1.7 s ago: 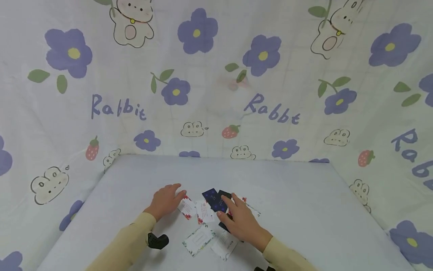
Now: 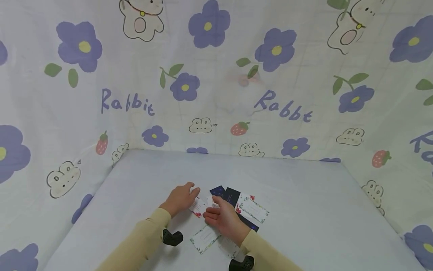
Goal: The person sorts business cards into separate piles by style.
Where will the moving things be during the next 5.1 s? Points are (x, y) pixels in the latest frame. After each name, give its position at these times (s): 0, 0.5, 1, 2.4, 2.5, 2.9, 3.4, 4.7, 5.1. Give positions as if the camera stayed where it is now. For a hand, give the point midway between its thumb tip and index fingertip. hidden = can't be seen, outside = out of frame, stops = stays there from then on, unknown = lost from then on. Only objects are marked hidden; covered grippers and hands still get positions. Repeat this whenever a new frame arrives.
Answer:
white business card with red flowers: (198, 208) (195, 207) (191, 208) (169, 233) (171, 233) (191, 232) (196, 233) stops
left hand: (201, 182) (193, 182) (188, 183) (161, 205) (163, 205) (181, 205) (186, 206) (183, 199) (182, 196)
right hand: (218, 192) (219, 192) (217, 191) (198, 207) (201, 207) (220, 206) (223, 206) (251, 199) (273, 201)

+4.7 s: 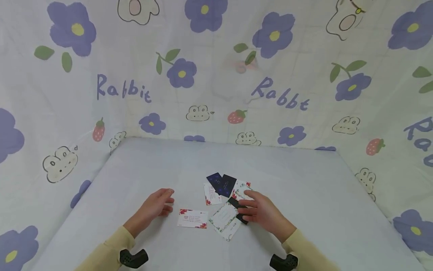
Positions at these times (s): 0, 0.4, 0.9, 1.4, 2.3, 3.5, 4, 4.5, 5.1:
white business card with red flowers: (212, 194) (212, 194) (212, 194) (212, 194) (212, 194) (209, 196) (196, 195) stops
left hand: (181, 186) (180, 184) (180, 181) (181, 180) (207, 166) (209, 171) (194, 176) (189, 174) (189, 174)
right hand: (247, 187) (268, 188) (270, 189) (269, 189) (236, 188) (228, 188) (218, 181) stops

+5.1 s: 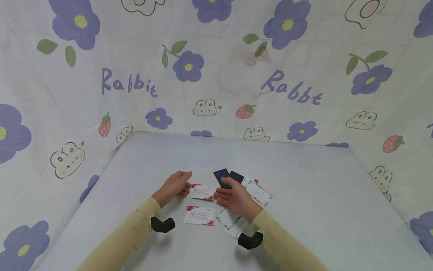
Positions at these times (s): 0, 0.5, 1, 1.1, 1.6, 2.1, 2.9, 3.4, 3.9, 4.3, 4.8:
white business card with red flowers: (201, 192) (202, 193) (201, 193) (201, 193) (202, 196) (200, 204) (198, 213) (199, 215) (200, 215) (200, 216) (205, 219)
left hand: (196, 171) (195, 171) (193, 171) (193, 171) (192, 174) (190, 181) (188, 188) (189, 189) (191, 190) (192, 190) (190, 184)
right hand: (226, 175) (226, 176) (225, 177) (225, 176) (225, 178) (224, 185) (222, 192) (223, 192) (224, 192) (225, 192) (229, 189)

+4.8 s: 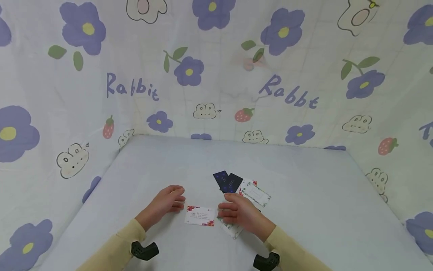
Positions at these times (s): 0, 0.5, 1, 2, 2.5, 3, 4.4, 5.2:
white business card with green leaf border: (225, 220) (225, 220) (225, 220) (241, 217) stops
left hand: (190, 185) (195, 185) (205, 183) (245, 170) (261, 168) (252, 167) (250, 169) (245, 168)
right hand: (228, 190) (231, 190) (230, 190) (258, 190) (261, 189) (268, 185) (266, 187) (263, 188)

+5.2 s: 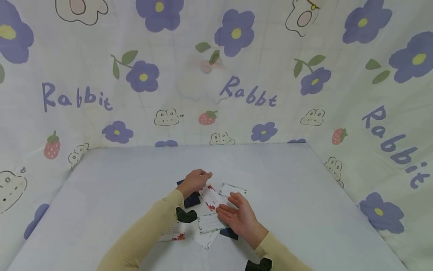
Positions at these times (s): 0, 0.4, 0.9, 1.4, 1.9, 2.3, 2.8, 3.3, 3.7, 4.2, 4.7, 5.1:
white business card with red flowers: (212, 198) (212, 196) (212, 192) (212, 192) (216, 188) (200, 201) (170, 221) (161, 227) (166, 229) stops
left hand: (214, 171) (213, 172) (211, 171) (209, 170) (209, 165) (191, 177) (158, 197) (150, 204) (155, 205) stops
right hand: (232, 190) (233, 187) (234, 180) (233, 181) (237, 179) (225, 184) (195, 193) (186, 198) (189, 201) stops

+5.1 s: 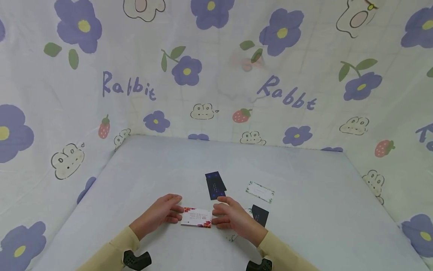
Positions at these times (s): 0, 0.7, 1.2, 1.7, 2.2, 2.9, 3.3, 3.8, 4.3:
left hand: (188, 192) (188, 192) (188, 193) (188, 192) (190, 188) (221, 184) (229, 186) (221, 177) (214, 166)
right hand: (219, 196) (219, 197) (220, 196) (222, 194) (226, 197) (245, 201) (250, 203) (229, 204) (236, 197)

